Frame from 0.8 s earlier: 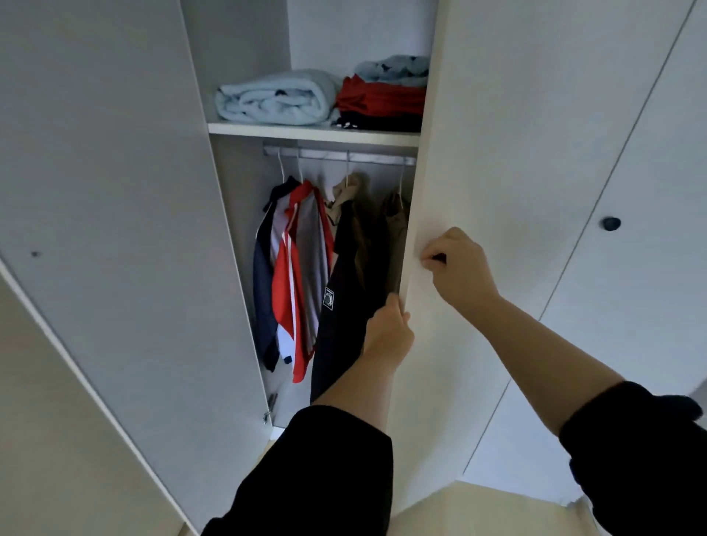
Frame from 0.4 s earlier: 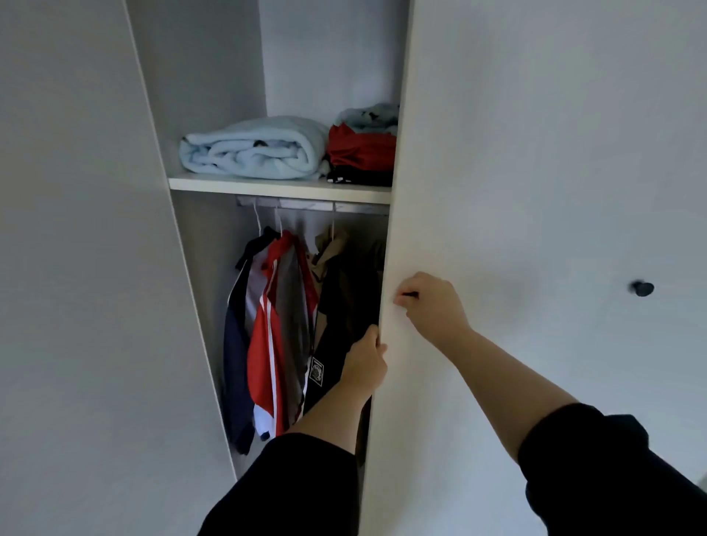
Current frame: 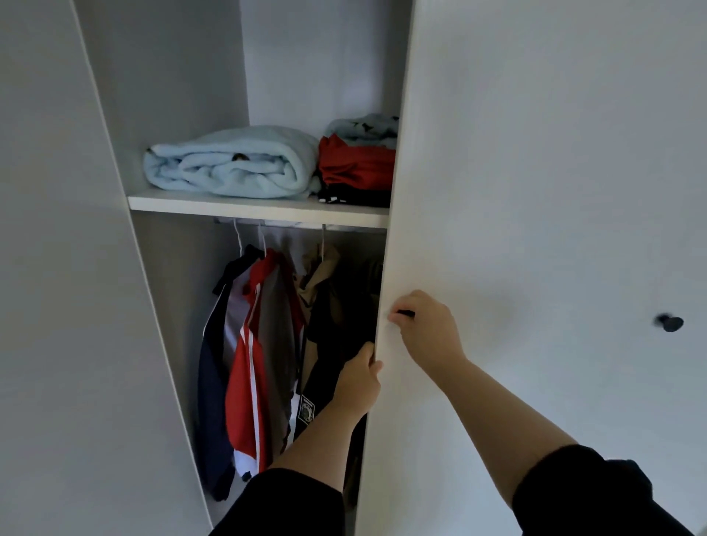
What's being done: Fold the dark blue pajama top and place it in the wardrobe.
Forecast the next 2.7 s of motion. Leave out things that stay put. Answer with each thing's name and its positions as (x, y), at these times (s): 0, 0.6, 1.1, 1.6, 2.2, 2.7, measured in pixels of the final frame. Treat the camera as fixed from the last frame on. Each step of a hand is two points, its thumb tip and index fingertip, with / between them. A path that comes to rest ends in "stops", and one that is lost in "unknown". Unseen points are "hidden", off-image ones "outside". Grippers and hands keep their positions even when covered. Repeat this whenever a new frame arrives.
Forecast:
white wardrobe door with black knob: (508, 282) (516, 291) (356, 477) stops
white wardrobe door with black knob: (66, 293) (66, 293) outside outside (213, 324) (253, 259)
left hand: (377, 361)/(383, 356) (315, 375)/(323, 364) outside outside (268, 420)/(273, 401) (342, 308)/(351, 308)
right hand: (393, 308)/(389, 313) (387, 313)/(388, 297) outside outside (283, 327)/(289, 335) (402, 308)/(404, 301)

